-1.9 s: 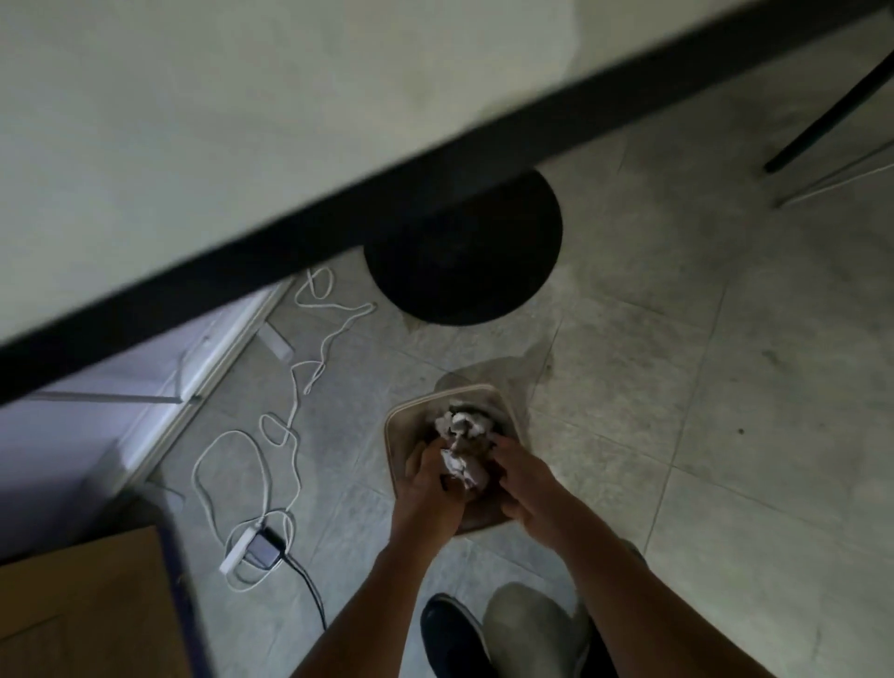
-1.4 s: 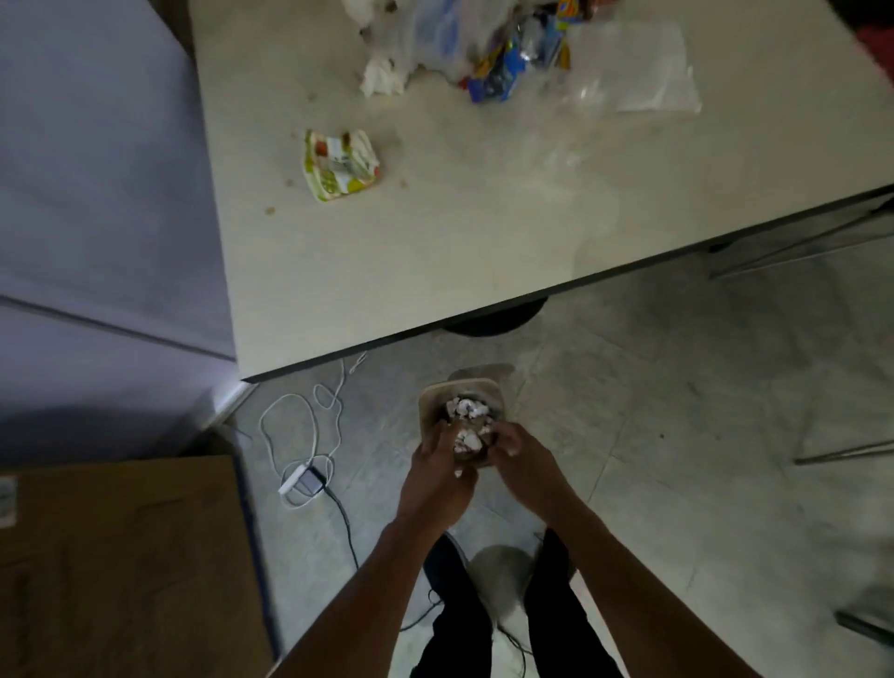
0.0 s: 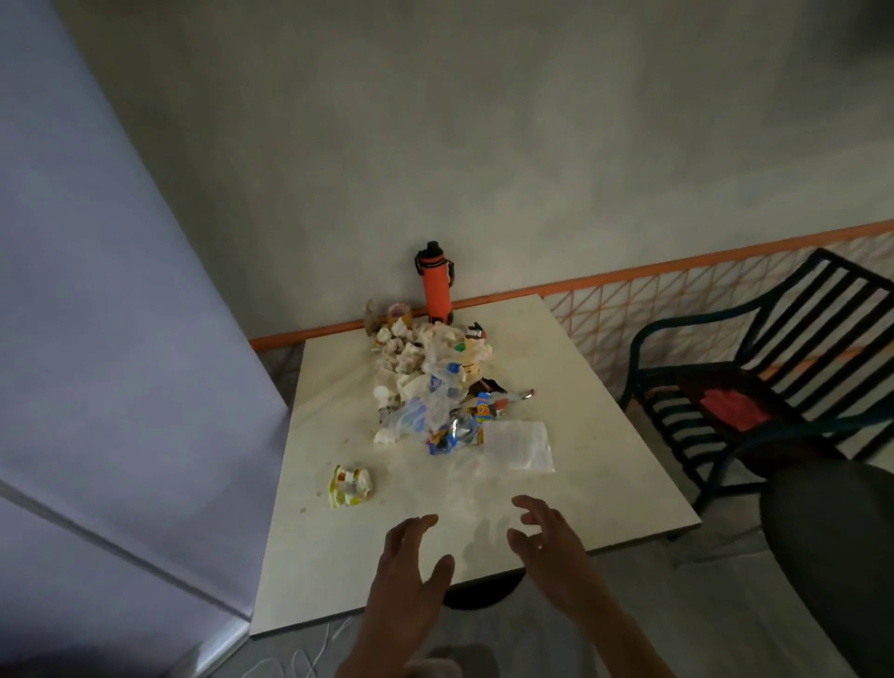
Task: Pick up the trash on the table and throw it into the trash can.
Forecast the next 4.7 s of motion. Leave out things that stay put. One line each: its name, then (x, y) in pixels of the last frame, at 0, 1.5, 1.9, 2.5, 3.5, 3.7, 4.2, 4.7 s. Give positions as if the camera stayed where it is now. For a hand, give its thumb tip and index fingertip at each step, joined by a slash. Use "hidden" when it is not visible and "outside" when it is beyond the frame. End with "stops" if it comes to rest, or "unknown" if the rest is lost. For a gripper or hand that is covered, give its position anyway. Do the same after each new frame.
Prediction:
crumpled white tissue wad: (398, 340) (407, 285) (402, 297) (397, 312) (390, 318) (393, 325) (368, 316) hidden
large crumpled white tissue wad: (436, 343) (436, 343) (426, 332) (418, 357) (416, 354) (423, 347) (432, 351) (437, 357)
left hand: (447, 556)/(437, 514) (412, 307)/(403, 295) (402, 315)/(393, 307) (403, 325)/(392, 328) (392, 330)/(386, 335) (401, 340)/(387, 343) (362, 321)/(363, 328) (367, 347)/(378, 345)
right hand: (510, 532)/(511, 498) (456, 301)/(451, 298) (431, 304)/(427, 302) (415, 329)/(414, 329) (411, 329)/(413, 327) (417, 319)/(412, 316) (427, 335)/(428, 325) (424, 338)/(426, 336)

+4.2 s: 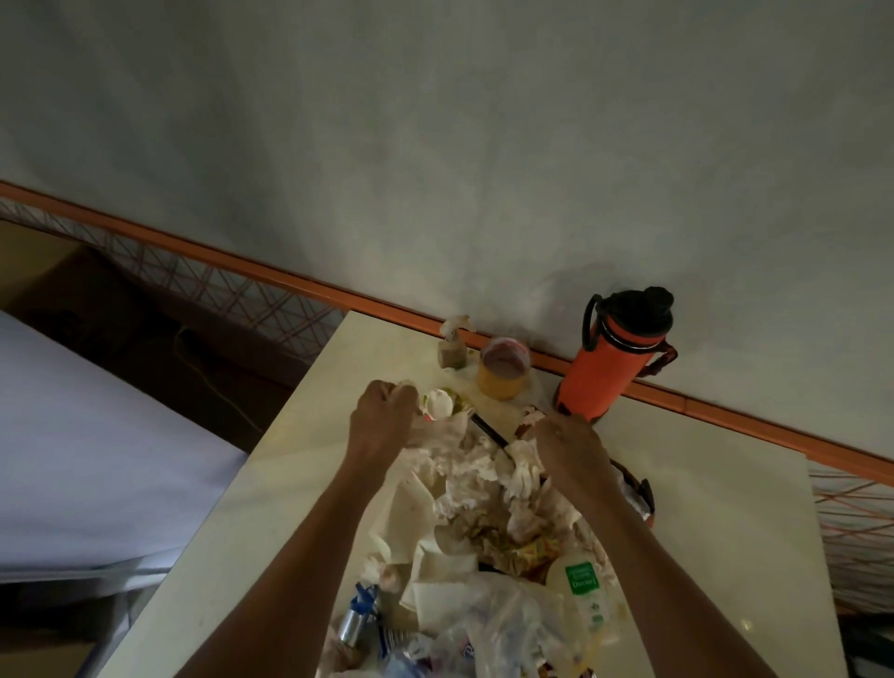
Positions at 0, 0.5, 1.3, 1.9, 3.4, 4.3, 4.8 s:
crumpled white tissue wad: (412, 419) hidden hidden (403, 486) (559, 514) (563, 437) (543, 449)
large crumpled white tissue wad: (528, 450) (527, 457) (546, 471) (587, 533) (655, 544) (679, 539) (682, 566)
left hand: (410, 390)/(409, 400) (401, 436)/(423, 439) (409, 447)/(427, 417) (421, 473)/(410, 495) (588, 537)/(574, 488) (575, 451)/(569, 416) (556, 421)/(543, 395)
right hand: (526, 475)/(538, 459) (517, 466)/(525, 452) (584, 450)/(579, 439) (590, 506)/(623, 511) (648, 533)/(656, 504) (677, 542)/(687, 523) (693, 562)/(698, 565)

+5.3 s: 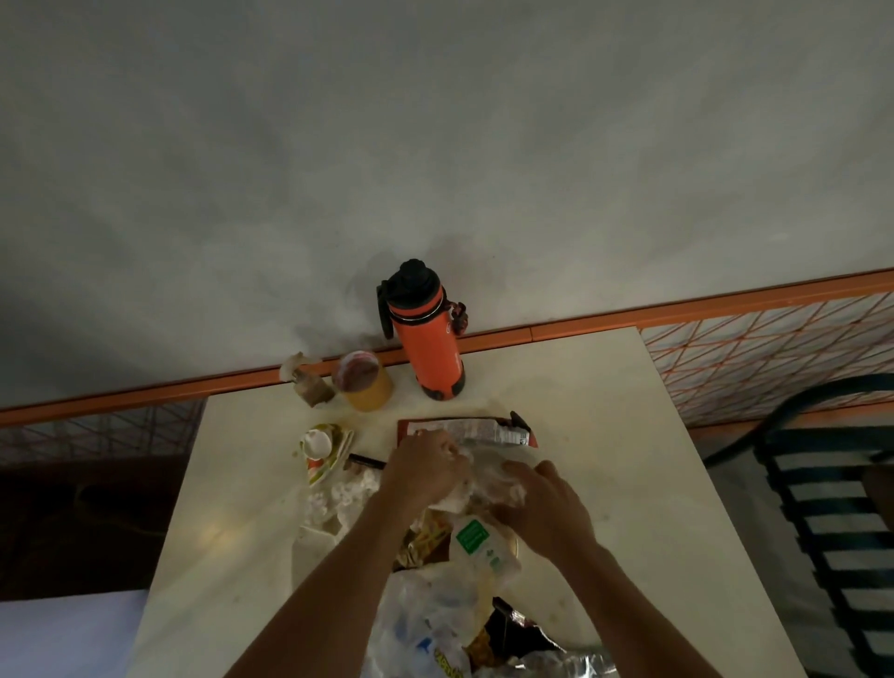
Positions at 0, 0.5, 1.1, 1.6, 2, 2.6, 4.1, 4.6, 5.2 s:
crumpled white tissue wad: (453, 482) (445, 473) (357, 484) outside outside outside hidden hidden outside
large crumpled white tissue wad: (503, 486) (542, 472) (615, 596) outside outside outside hidden hidden outside
clear plastic wrapper with green label: (472, 535) (489, 502) (495, 480) (495, 480) (495, 480) (495, 480) hidden hidden hidden
left hand: (466, 456)/(458, 454) (453, 445)/(436, 442) (353, 462)/(360, 457) outside/(298, 659) outside outside unknown
right hand: (490, 504)/(503, 462) (540, 479)/(542, 481) (593, 525)/(593, 559) outside/(566, 675) outside outside unknown

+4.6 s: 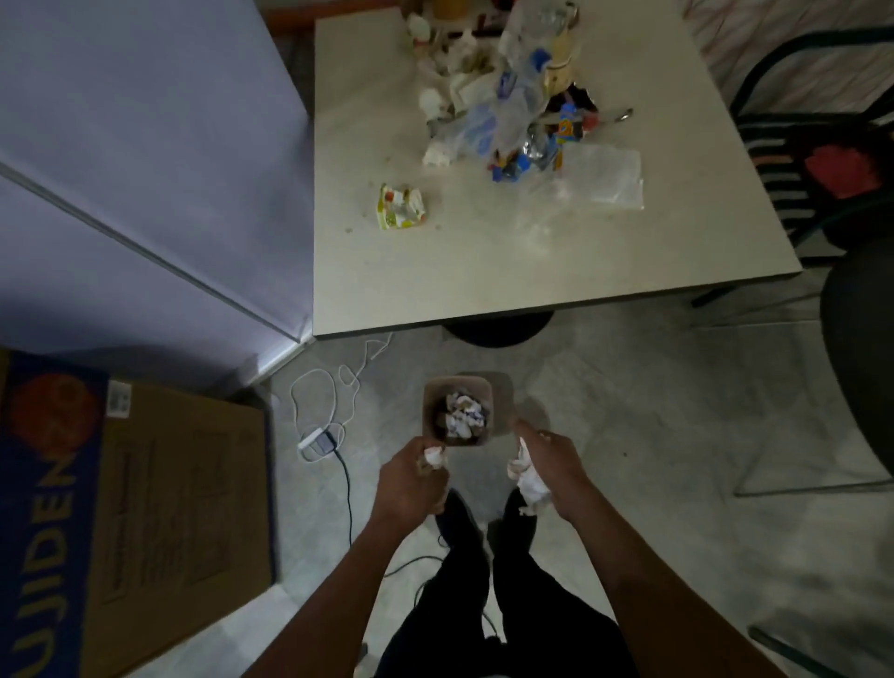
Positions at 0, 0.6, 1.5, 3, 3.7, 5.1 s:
crumpled white tissue wad: (434, 457) (454, 428) (457, 399) (445, 423) (445, 423) hidden
large crumpled white tissue wad: (529, 475) (497, 455) (468, 402) (460, 421) (460, 421) hidden
left hand: (440, 476)/(444, 456) (461, 437)/(463, 428) (462, 405)/(460, 392) (421, 372)/(418, 316) (464, 231)/(464, 148) (451, 139)/(423, 102)
right hand: (511, 418)/(518, 451) (492, 426)/(491, 430) (461, 409)/(470, 389) (470, 369)/(479, 317) (544, 218)/(569, 144) (526, 62)/(514, 28)

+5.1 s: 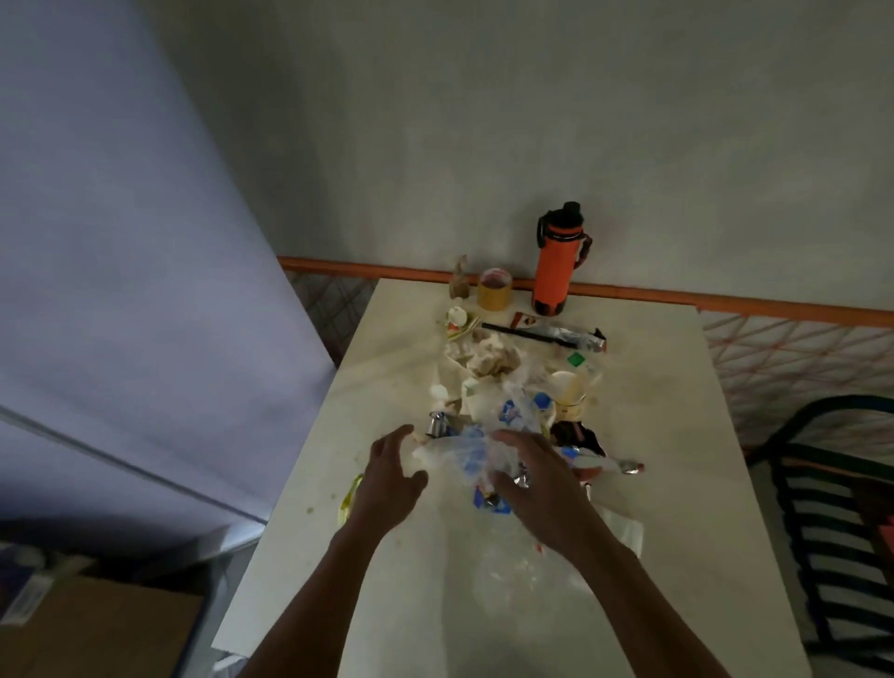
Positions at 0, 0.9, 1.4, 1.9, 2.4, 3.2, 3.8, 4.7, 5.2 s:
small bunch of white tissue scraps: (415, 447) (425, 450) (403, 442) (417, 376) (434, 355) (458, 325) (481, 334) (465, 330) (485, 361)
stained white and brown tissue bunch: (490, 355) (490, 355) (490, 355) (490, 355) (490, 355) (503, 344) (506, 342) (503, 332) (513, 348)
left hand: (424, 477)/(409, 429) (438, 450)/(431, 432) (402, 443)/(409, 416) (424, 368)/(418, 374) (465, 348)/(464, 332) (454, 328)/(456, 316) (479, 334)/(481, 321) (470, 330)/(467, 330) (487, 367)/(487, 348)
right hand: (494, 472)/(491, 430) (457, 404)/(450, 388) (450, 407)/(437, 394) (453, 372)/(445, 365) (517, 317)/(510, 315) (519, 345)/(506, 325) (512, 347)/(518, 342) (505, 338)/(496, 321) (510, 349)/(506, 339)

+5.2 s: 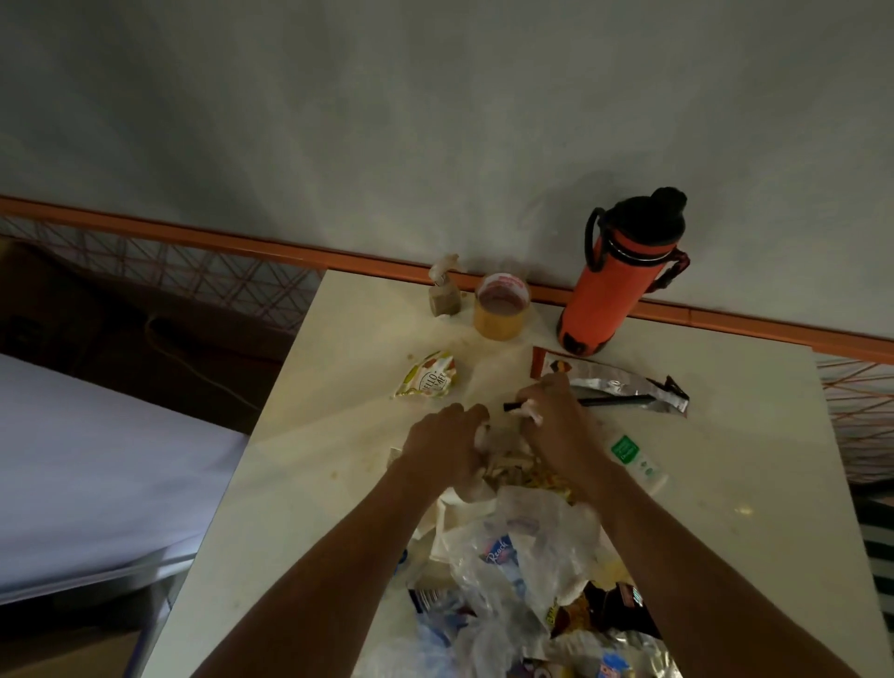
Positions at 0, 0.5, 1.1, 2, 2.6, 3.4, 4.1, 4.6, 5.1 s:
small bunch of white tissue scraps: (481, 440) (463, 412) (433, 421) (369, 574) outside outside outside outside outside
stained white and brown tissue bunch: (527, 419) (559, 443) (486, 449) (704, 589) outside outside outside outside outside
left hand: (483, 459)/(485, 417) (481, 420)/(469, 401) (439, 436)/(437, 441) (375, 557)/(376, 593) outside outside outside outside outside
right hand: (522, 423)/(517, 402) (565, 422)/(540, 414) (491, 463)/(485, 431) (681, 571)/(717, 591) outside outside outside outside outside

